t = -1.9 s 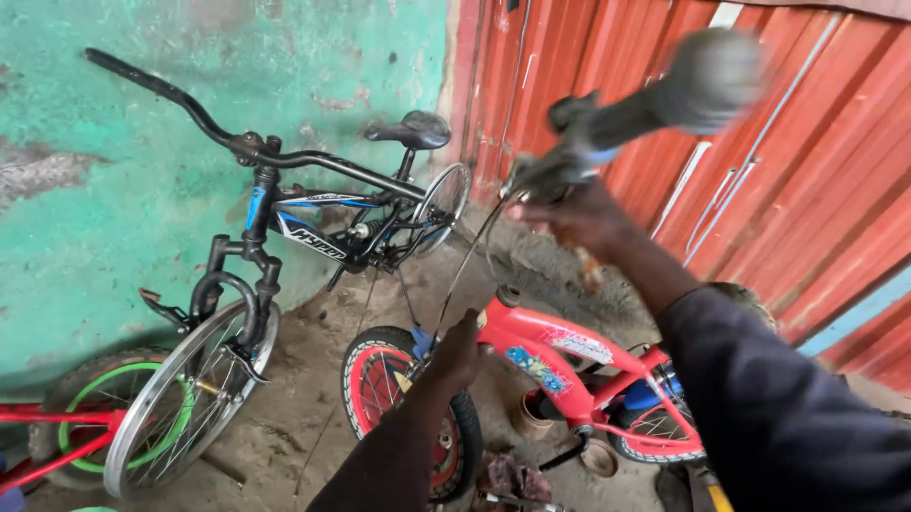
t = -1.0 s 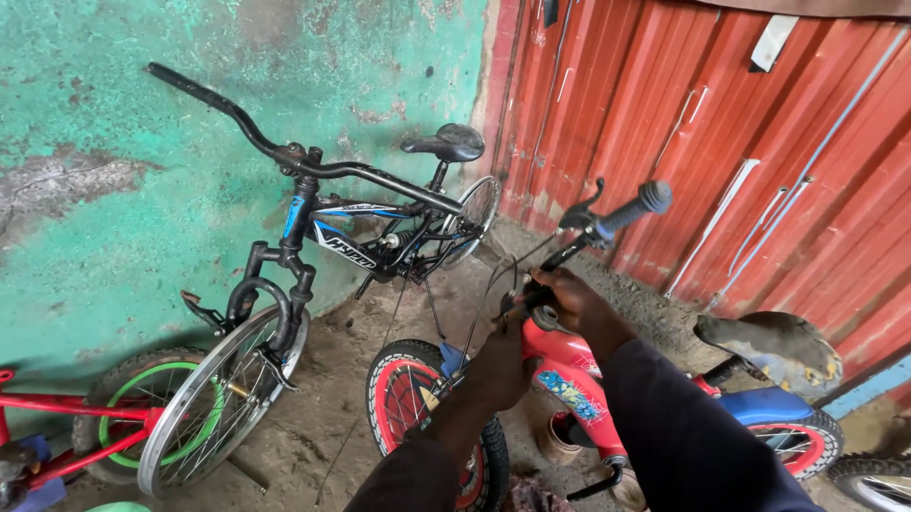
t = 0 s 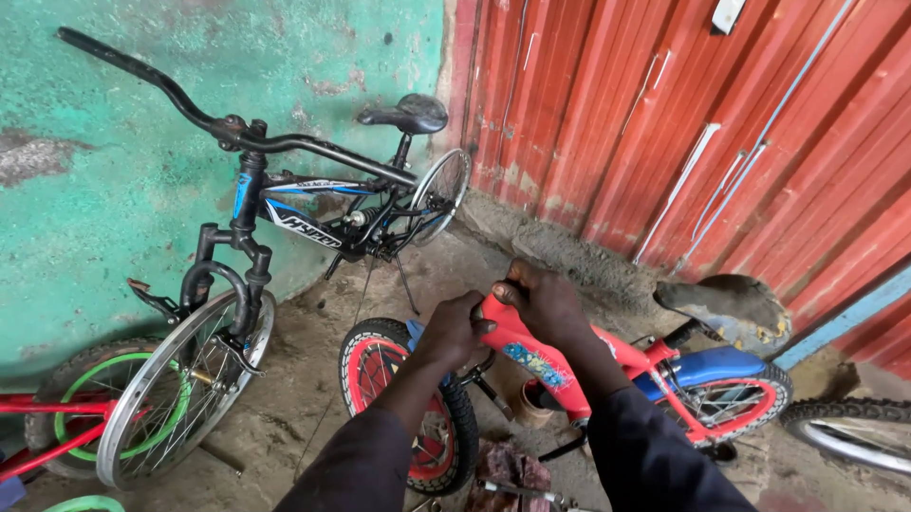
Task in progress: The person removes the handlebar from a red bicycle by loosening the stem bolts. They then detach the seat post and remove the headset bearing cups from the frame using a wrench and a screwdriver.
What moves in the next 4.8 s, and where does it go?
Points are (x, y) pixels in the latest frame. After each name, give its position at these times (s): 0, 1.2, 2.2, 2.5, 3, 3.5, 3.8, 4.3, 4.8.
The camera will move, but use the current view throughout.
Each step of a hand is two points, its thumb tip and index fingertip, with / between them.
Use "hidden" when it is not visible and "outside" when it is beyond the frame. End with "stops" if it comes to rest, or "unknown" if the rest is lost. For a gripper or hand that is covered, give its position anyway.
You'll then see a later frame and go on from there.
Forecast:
red child's bicycle: (558, 358) (640, 380) (613, 399) (613, 399) (613, 399) (596, 328) (589, 318) (601, 348) (609, 344)
large adjustable wrench: hidden outside outside outside (609, 485) (610, 411) (625, 391) (623, 419) (604, 372)
left hand: (492, 326)/(486, 313) (475, 354)/(457, 336) outside (543, 442)/(556, 449) (482, 327)/(472, 304) (489, 334)/(476, 313) (484, 339)/(481, 312) (472, 360)/(464, 315) (455, 383)/(435, 336)
right hand: (498, 291)/(512, 291) (573, 321)/(592, 304) outside outside (559, 349)/(537, 352) (549, 328)/(530, 346) (556, 323)/(552, 353) (556, 348)/(567, 332) (567, 353)/(570, 321)

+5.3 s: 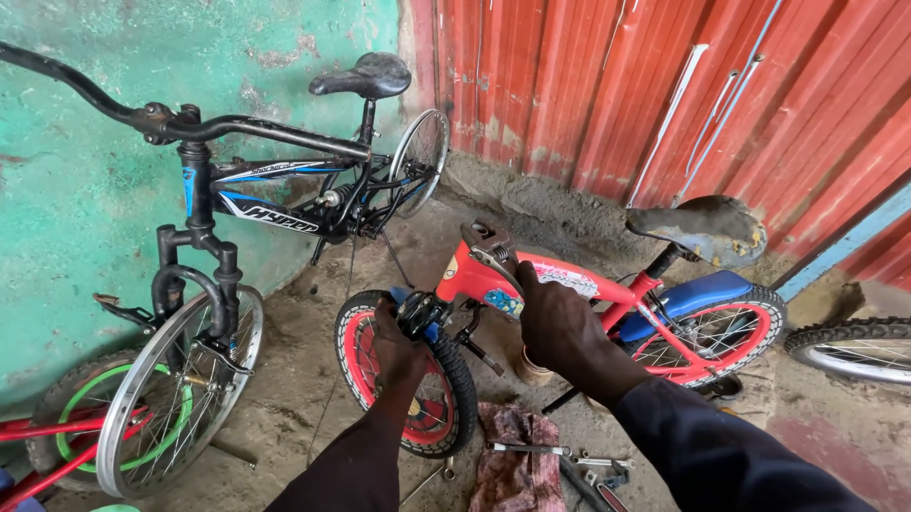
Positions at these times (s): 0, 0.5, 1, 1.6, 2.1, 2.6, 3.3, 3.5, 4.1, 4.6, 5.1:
red child's bicycle: (558, 284) (537, 290) (543, 302) (524, 306) (530, 280) (536, 284) (534, 305) (537, 292) (525, 323) (476, 311) (461, 326)
large adjustable wrench: (541, 306) (544, 291) (559, 262) (562, 290) (538, 370) (481, 363) (554, 290) (552, 249) (513, 479) (445, 488) (445, 488)
left hand: (432, 328)/(393, 303) (432, 326)/(389, 301) (428, 330)/(390, 301) (391, 307)/(390, 298) (410, 324)/(382, 293) (412, 329)/(382, 298) (422, 330)/(399, 297) (420, 328)/(400, 298) (419, 331)/(399, 302) (409, 327)/(370, 306) (401, 337)/(368, 307)
right hand: (534, 304)/(526, 269) (549, 295)/(532, 253) (540, 270)/(524, 233) (539, 276)/(546, 292) (512, 295)/(503, 315) (481, 282)/(470, 298) (523, 250)/(530, 276) (540, 249)/(530, 228) (555, 408)/(538, 425) (508, 293)/(516, 299) (445, 230)/(471, 235)

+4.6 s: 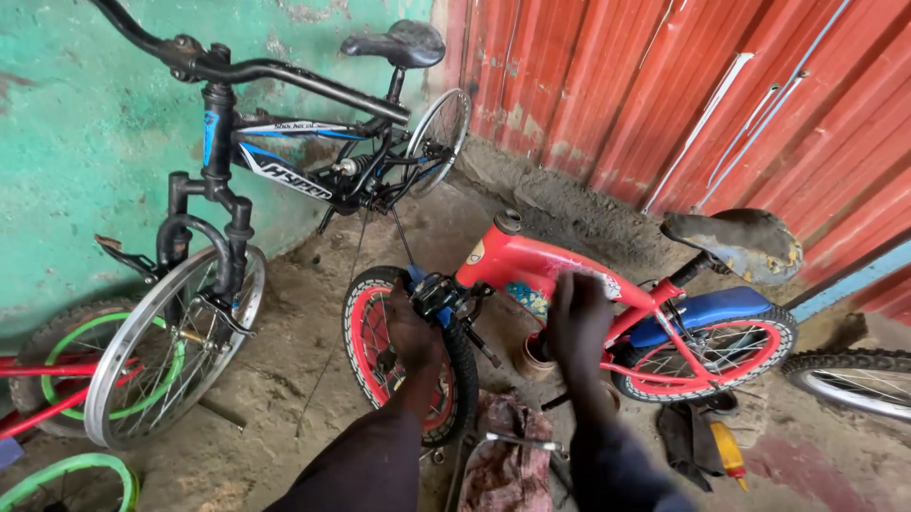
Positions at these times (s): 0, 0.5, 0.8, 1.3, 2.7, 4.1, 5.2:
red child's bicycle: (548, 287) (550, 303) (544, 302) (543, 302) (573, 293) stops
left hand: (442, 302)/(406, 276) (433, 311)/(404, 276) (432, 306)/(396, 275) (408, 289)/(406, 277) (529, 236)/(525, 213) stops
right hand: (555, 277)/(560, 285) (497, 206)/(521, 215) (497, 225)/(495, 225) (501, 223)/(501, 222) (520, 213)/(526, 209) (517, 211)/(513, 209) (515, 206)/(528, 200)

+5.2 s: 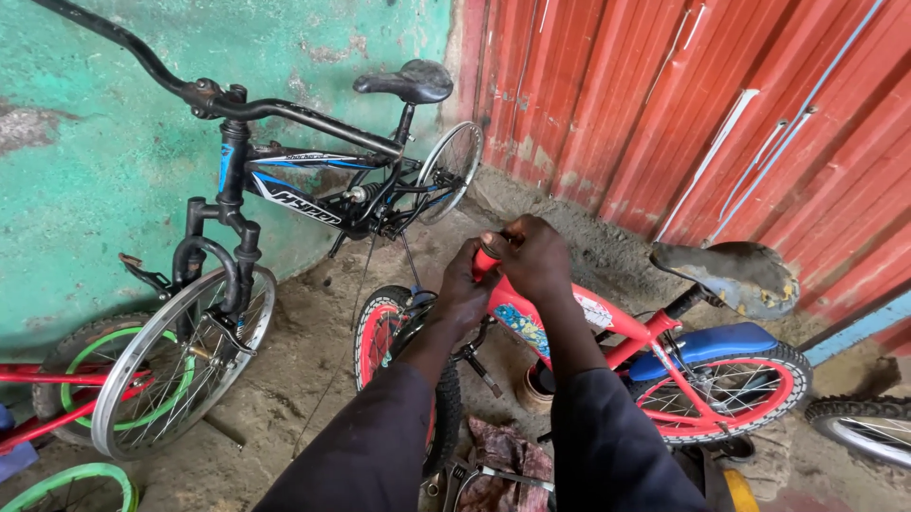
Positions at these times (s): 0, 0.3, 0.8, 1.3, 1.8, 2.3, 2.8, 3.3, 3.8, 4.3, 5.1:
red child's bicycle: (544, 324) (548, 318) (553, 319) (556, 320) (557, 323) (560, 322) (560, 322) (561, 325) (571, 318) (574, 321) (562, 326)
metal headset lock nut: (492, 245) (508, 225) hidden hidden hidden hidden hidden hidden hidden hidden hidden
right hand: (493, 239)/(506, 232) (507, 233)/(503, 223) (494, 240)/(511, 240) (493, 247)/(495, 240) (500, 244)/(505, 234) (513, 248)/(499, 232) (511, 241)/(505, 224) (526, 258)/(515, 252) (521, 261)/(510, 250) (524, 253)/(513, 247) (521, 276)/(527, 263)

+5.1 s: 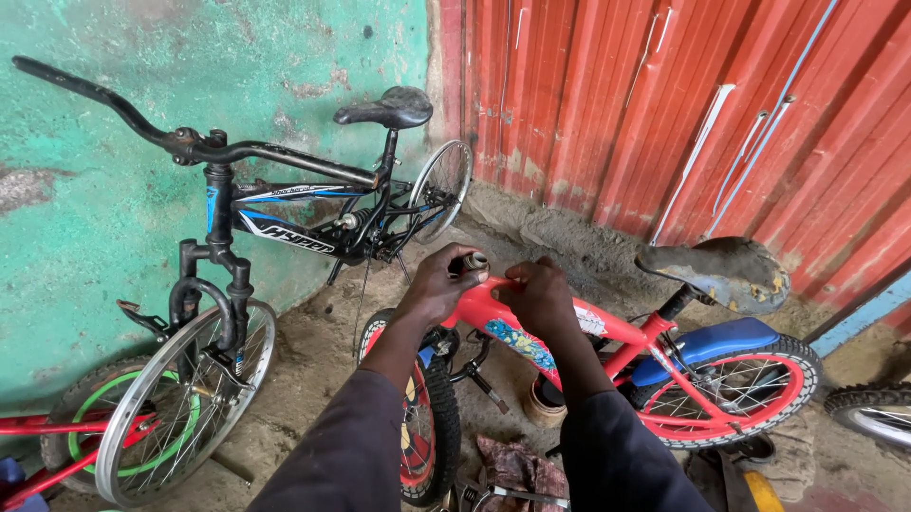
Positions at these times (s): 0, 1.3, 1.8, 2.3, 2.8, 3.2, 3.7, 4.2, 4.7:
red child's bicycle: (548, 334) (530, 327) (529, 327) (536, 333) (533, 341) (525, 336) stops
threaded headset bearing cup: (474, 265) (464, 254) (464, 254) (464, 257) (475, 262) (465, 252) (441, 259) (440, 258) (450, 258)
left hand: (487, 274)/(479, 253) (489, 254)/(467, 250) (479, 270)/(481, 264) (496, 262)/(466, 248) (391, 406)/(424, 391) (422, 383)/(420, 404) (452, 401)/(423, 409) stops
right hand: (504, 287)/(509, 273) (420, 408)/(427, 405) (437, 410)/(443, 402) (435, 414)/(442, 398) (461, 375)/(456, 371) (462, 250)/(487, 258) (449, 278)/(431, 258) (440, 272)/(434, 255) (433, 254)/(471, 261)

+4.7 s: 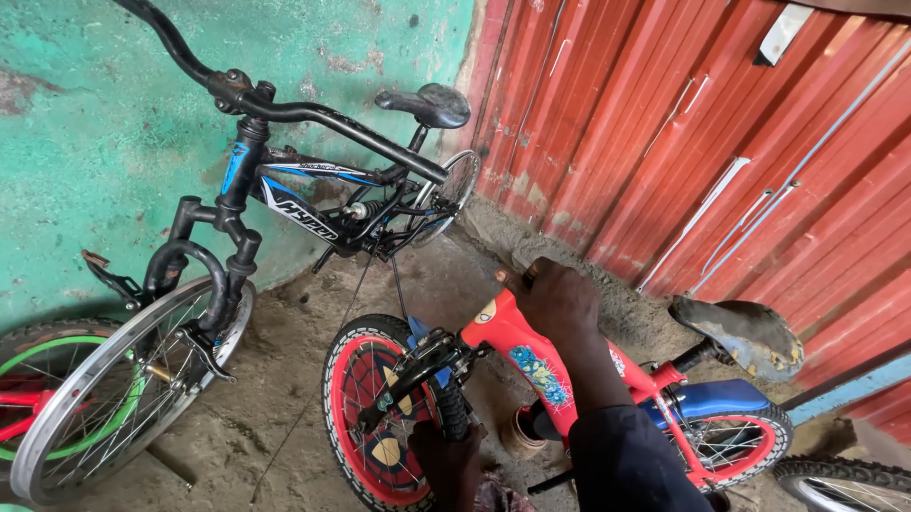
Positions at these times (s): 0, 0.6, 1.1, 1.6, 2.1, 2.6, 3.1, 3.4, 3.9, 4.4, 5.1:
red child's bicycle: (552, 367) (555, 368) (556, 369) (554, 368) (554, 370) (552, 370) (555, 370) (555, 354) (571, 364) (588, 365) (598, 365)
threaded headset bearing cup: (521, 280) (526, 279) (524, 286) (525, 285) (522, 284) (520, 282) (522, 277) (515, 251) (577, 286) (479, 377) hidden
left hand: (477, 427)/(442, 431) (478, 425)/(446, 431) (476, 426)/(446, 431) (478, 427)/(443, 429) (478, 427)/(444, 432) (480, 427)/(443, 430) (474, 430)/(444, 431) (473, 427)/(439, 430) (466, 412)/(449, 432) (485, 394)/(484, 388) (563, 294)/(557, 265)
right hand: (505, 273)/(536, 286) (515, 292)/(524, 283) (528, 302)/(509, 281) (522, 297)/(509, 286) (511, 287)/(523, 283) (505, 280)/(535, 295) (507, 283)/(506, 269) (517, 246)/(508, 251) (579, 283)/(568, 277) (501, 398)/(475, 404) (504, 392)/(497, 393)

